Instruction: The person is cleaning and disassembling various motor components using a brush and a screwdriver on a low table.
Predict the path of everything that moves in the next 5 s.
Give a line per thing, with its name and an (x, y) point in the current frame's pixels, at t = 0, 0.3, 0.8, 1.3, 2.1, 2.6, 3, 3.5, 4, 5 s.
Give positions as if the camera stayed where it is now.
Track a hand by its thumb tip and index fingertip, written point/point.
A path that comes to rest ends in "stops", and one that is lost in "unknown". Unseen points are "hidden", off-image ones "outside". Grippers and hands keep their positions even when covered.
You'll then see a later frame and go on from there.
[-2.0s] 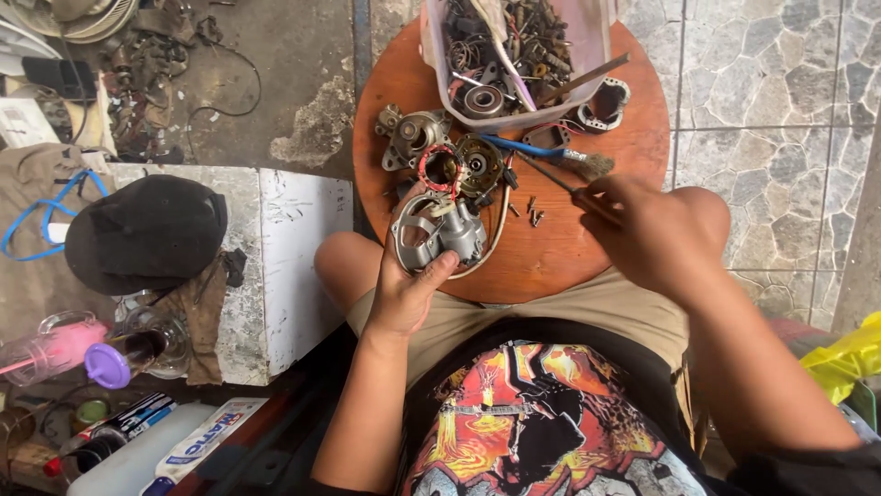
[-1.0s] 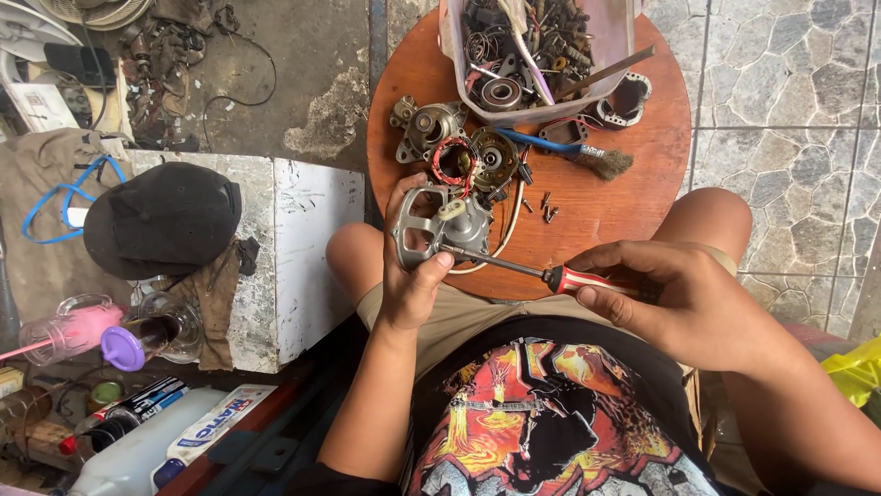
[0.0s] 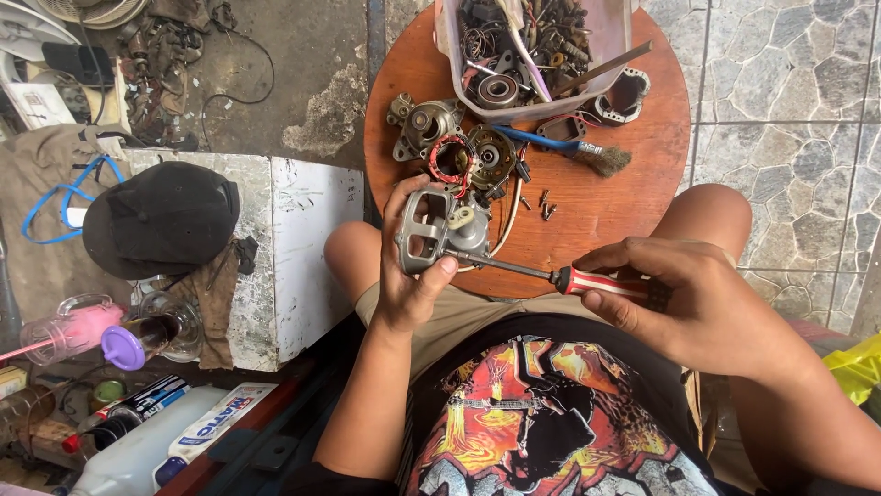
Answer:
red and white handled screwdriver: (569, 280) (564, 278) (552, 272) (543, 258) (539, 249) (534, 236) (657, 229) (653, 240) (658, 251) (648, 236)
left hand: (447, 265)/(423, 181) (422, 252)/(433, 178) (416, 244)/(422, 171) (421, 237)/(419, 169) (424, 231)/(423, 176) (437, 235)/(430, 181) (448, 225)/(426, 177) (461, 237)/(431, 171) (475, 250)/(433, 172) (475, 247)/(432, 174)
right hand: (601, 306)/(588, 280) (587, 304)/(576, 274) (569, 291)/(570, 260) (568, 276)/(562, 238) (557, 254)/(547, 219) (534, 240)/(544, 224) (523, 238)/(535, 234) (522, 243)/(527, 238) (514, 245)/(522, 242) (506, 234)/(513, 228)

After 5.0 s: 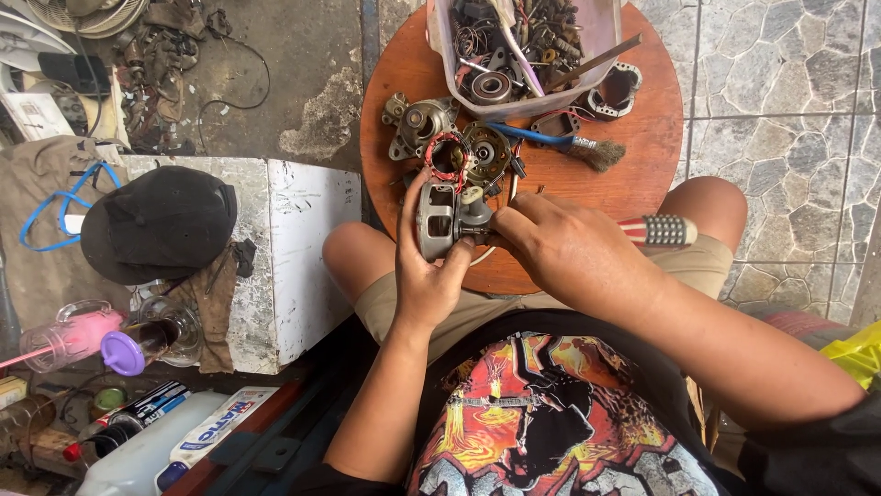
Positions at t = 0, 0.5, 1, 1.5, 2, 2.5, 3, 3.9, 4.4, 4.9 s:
red and white handled screwdriver: (647, 231) (647, 232) (667, 228) (529, 159) (559, 182) stops
left hand: (474, 245)/(429, 172) (475, 239)/(432, 176) (469, 238)/(426, 181) (452, 236)/(422, 183) (464, 242)/(435, 185) (485, 251)/(428, 180) (489, 259)/(435, 182) stops
right hand: (504, 231)/(511, 226) (505, 226)/(516, 231) (511, 220)/(514, 214) (527, 158)/(532, 152) (537, 164)/(530, 145) (486, 232)/(480, 221) (489, 239)/(484, 227) stops

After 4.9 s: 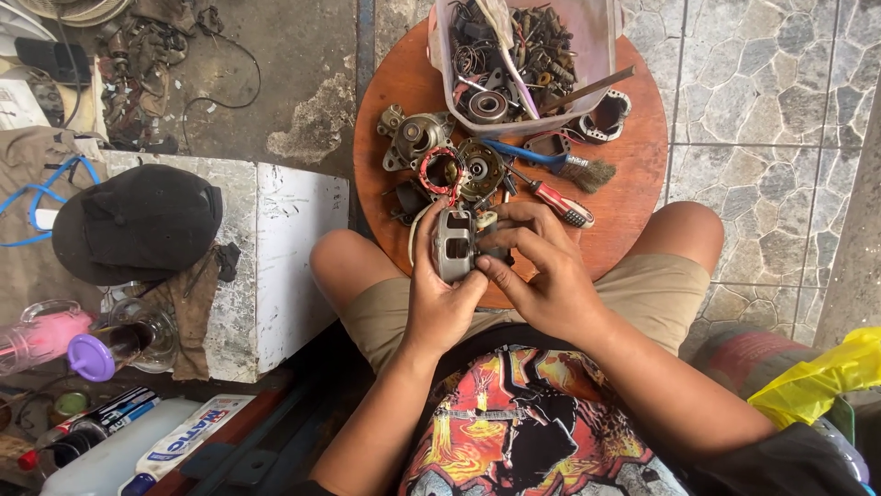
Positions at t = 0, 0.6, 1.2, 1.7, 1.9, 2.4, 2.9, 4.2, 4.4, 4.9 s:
silver metal motor housing with cord: (463, 242) (461, 242) (463, 242) (462, 242) (462, 242) (461, 244) (466, 241) (464, 239) (455, 233) (442, 245)
left hand: (481, 275)/(442, 197) (482, 275)/(443, 197) (483, 274)/(446, 196) (484, 275)/(445, 196) (483, 275)/(446, 196) (485, 275)/(447, 195) (489, 273)/(446, 191) (488, 265)/(447, 196) (458, 249)/(454, 206) (418, 267)/(447, 200)
right hand: (484, 255)/(483, 244) (482, 255)/(480, 245) (483, 255)/(481, 245) (483, 256)/(483, 245) (484, 255)/(482, 247) (484, 256)/(479, 248) (487, 252)/(484, 244) (499, 245)/(499, 235) (539, 206)/(541, 192) (511, 240)/(513, 229)

